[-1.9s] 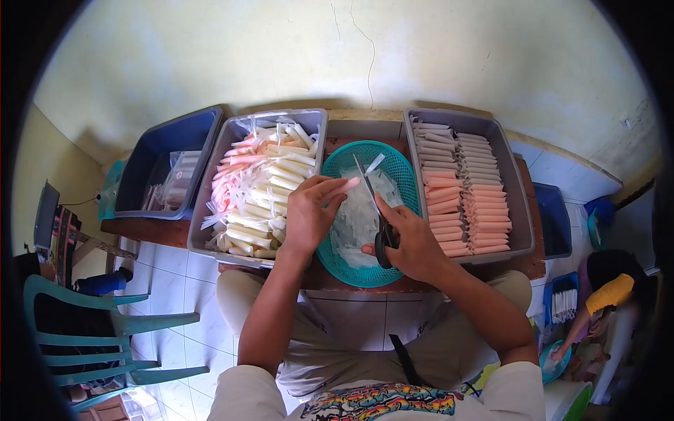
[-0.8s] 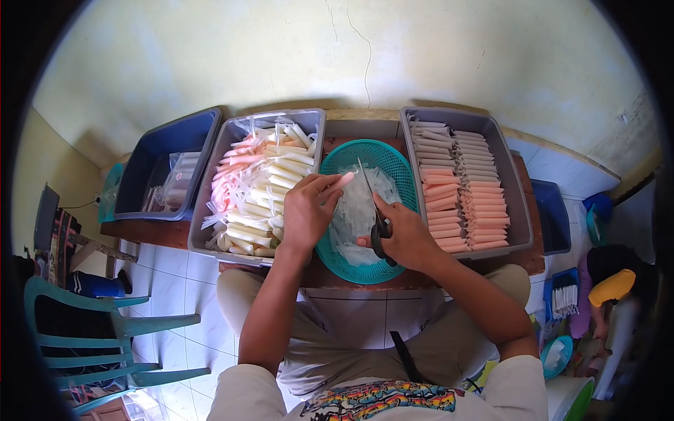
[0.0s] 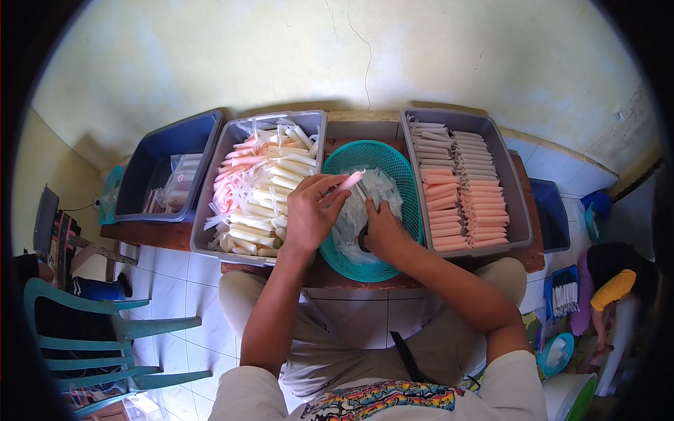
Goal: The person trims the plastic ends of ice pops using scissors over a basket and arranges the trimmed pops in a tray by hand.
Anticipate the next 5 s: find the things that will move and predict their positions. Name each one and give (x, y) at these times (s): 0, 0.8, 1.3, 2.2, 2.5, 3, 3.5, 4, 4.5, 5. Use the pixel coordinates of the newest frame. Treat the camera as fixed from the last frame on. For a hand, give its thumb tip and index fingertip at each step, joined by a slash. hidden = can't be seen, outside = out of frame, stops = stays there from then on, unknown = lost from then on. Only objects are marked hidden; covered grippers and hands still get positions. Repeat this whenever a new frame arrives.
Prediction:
pink ice pop: (343, 187) (350, 184) (396, 195) (490, 213) (491, 223) (490, 225) (487, 225) (488, 224) (493, 225) hidden
left hand: (345, 194)/(344, 176) (353, 195)/(351, 174) (399, 199)/(392, 186) (473, 215)/(477, 207) (476, 222)/(479, 216) (471, 238)/(477, 225) (469, 238)/(473, 224) (472, 237)/(473, 225) (480, 218)/(481, 208) (455, 198)/(458, 189)
right hand: (365, 236)/(373, 199) (367, 228)/(365, 201) (399, 212)/(405, 202) (499, 216)/(499, 213) (502, 221)/(498, 218) (503, 219)/(498, 220) (501, 218)/(497, 219) (501, 219)/(497, 220) (493, 212)/(495, 201) (478, 197)/(480, 185)

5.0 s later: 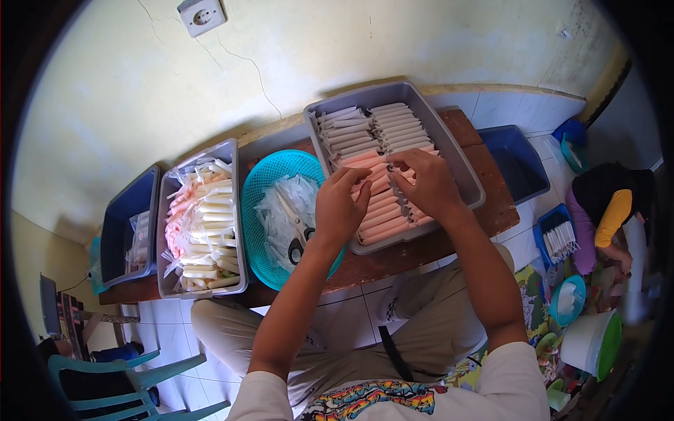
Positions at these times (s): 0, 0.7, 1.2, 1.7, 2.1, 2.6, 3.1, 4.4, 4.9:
pink ice pop: hidden (366, 164) (365, 163) (366, 162) (363, 165) (338, 172) (281, 188) (244, 206) (238, 206)
left hand: (368, 183)/(367, 173) (358, 171)/(360, 166) (356, 172)/(355, 170) (361, 175)/(359, 172) (367, 163)/(360, 154) (336, 165)/(327, 151) (284, 191)/(279, 178) (250, 215)/(245, 200) (241, 213)/(232, 199)
right hand: (393, 174)/(392, 160) (379, 165)/(372, 153) (381, 166)/(373, 162) (381, 169)/(372, 163) (367, 166)/(366, 155) (336, 172)/(343, 162) (286, 181)/(285, 166) (271, 162)/(270, 161) (277, 227)/(282, 200)

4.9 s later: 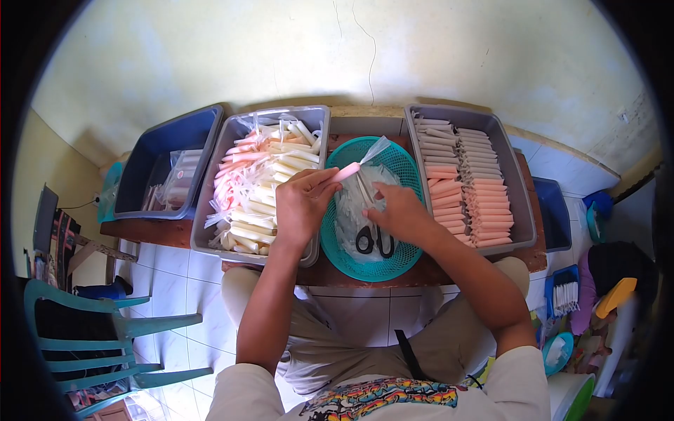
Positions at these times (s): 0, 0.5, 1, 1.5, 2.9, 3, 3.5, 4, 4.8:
black-handled scissors: (371, 214) (371, 212) (370, 206) (374, 207) (378, 204) (378, 205) (379, 212) (380, 202) (372, 208)
pink ice pop: (338, 177) (340, 178) (328, 175) (316, 166) (337, 177) (336, 178) (335, 181) (337, 179) (342, 183)
left hand: (339, 186)/(334, 167) (338, 186)/(333, 170) (328, 184)/(323, 169) (311, 176)/(309, 158) (330, 184)/(333, 169) (330, 185)/(333, 170) (331, 188)/(337, 175) (331, 187)/(332, 171) (338, 192)/(337, 176)
right hand: (365, 211)/(372, 185) (365, 240)/(375, 205) (371, 239)/(378, 208) (369, 249)/(375, 195) (371, 244)/(375, 187) (372, 245)/(374, 189) (368, 245)/(374, 195) (366, 233)/(379, 183) (374, 231)/(374, 198)

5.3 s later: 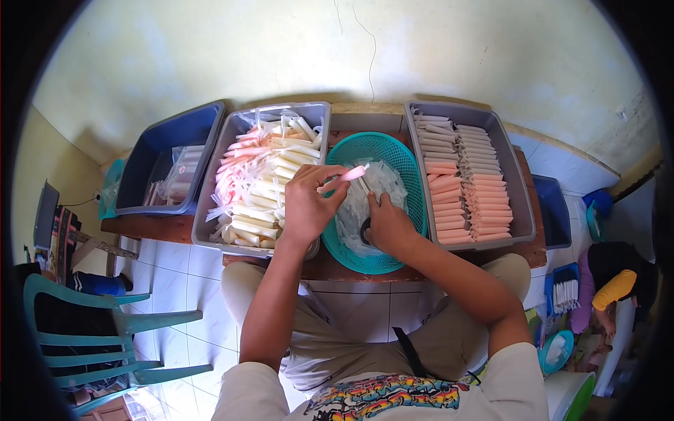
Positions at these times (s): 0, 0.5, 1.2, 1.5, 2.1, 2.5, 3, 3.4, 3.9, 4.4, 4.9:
pink ice pop: (345, 178) (366, 178) (467, 184) (493, 200) (494, 221) stops
left hand: (342, 185)/(345, 169) (365, 188)/(365, 173) (461, 191)/(459, 176) (478, 204)/(483, 190) (476, 222)/(481, 215) (475, 226)/(477, 220) (474, 228)/(477, 221) (476, 229)/(473, 220) (472, 230)/(472, 221) (472, 228)/(467, 220) (470, 222)/(465, 217)
right hand: (376, 224)/(377, 196) (388, 200)/(390, 180) (475, 194)/(478, 184) (505, 206)/(506, 196) (506, 224)/(505, 220) (511, 220)/(506, 221) stops

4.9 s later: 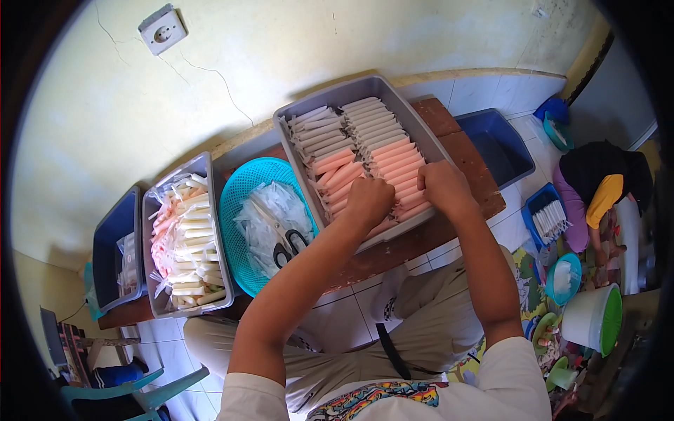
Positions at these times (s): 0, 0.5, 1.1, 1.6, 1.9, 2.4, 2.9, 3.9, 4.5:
pink ice pop: hidden hidden hidden hidden (336, 164) (335, 168) (337, 171) (263, 190) (239, 219)
left hand: (388, 202)/(381, 199) (380, 202)/(376, 199) (324, 194)/(320, 182) (316, 197)/(313, 185) (333, 172)/(333, 163) (324, 175)/(326, 179) (327, 173)/(329, 173) (261, 190)/(256, 180) (248, 225)/(240, 212)
right hand: (428, 183)/(424, 186) (417, 193)/(417, 184) (355, 177)/(354, 162) (333, 174)/(328, 159) (350, 159)/(343, 143) (356, 172)/(347, 166) (353, 168)/(350, 165) (273, 202)/(273, 191) (233, 205)/(232, 196)

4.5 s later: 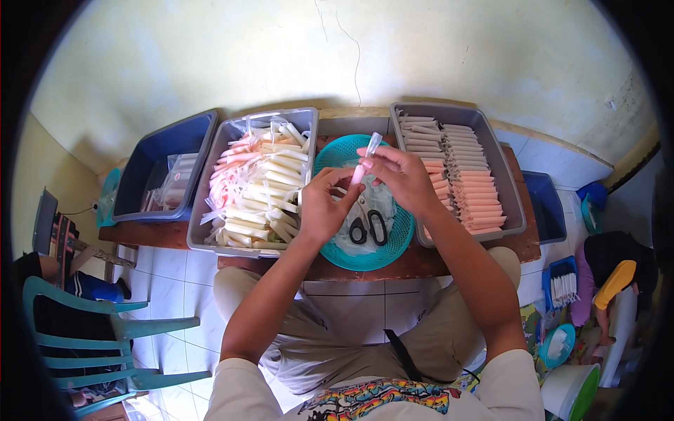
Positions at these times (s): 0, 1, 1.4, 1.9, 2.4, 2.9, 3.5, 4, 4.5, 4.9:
pink ice pop: (357, 177) (344, 181) (334, 177) (332, 174) (322, 170) (313, 172) (325, 180) stops
left hand: (359, 187)/(357, 171) (343, 191)/(343, 172) (331, 187)/(332, 169) (329, 184)/(326, 167) (319, 181)/(318, 164) (309, 181)/(308, 165) (320, 188)/(323, 173) unknown
right hand: (366, 161)/(358, 154) (380, 154)/(374, 153) (368, 173)/(372, 155) (358, 232)/(364, 198) (368, 231)/(371, 191) (359, 243)/(364, 188) (358, 241)/(365, 188) stops

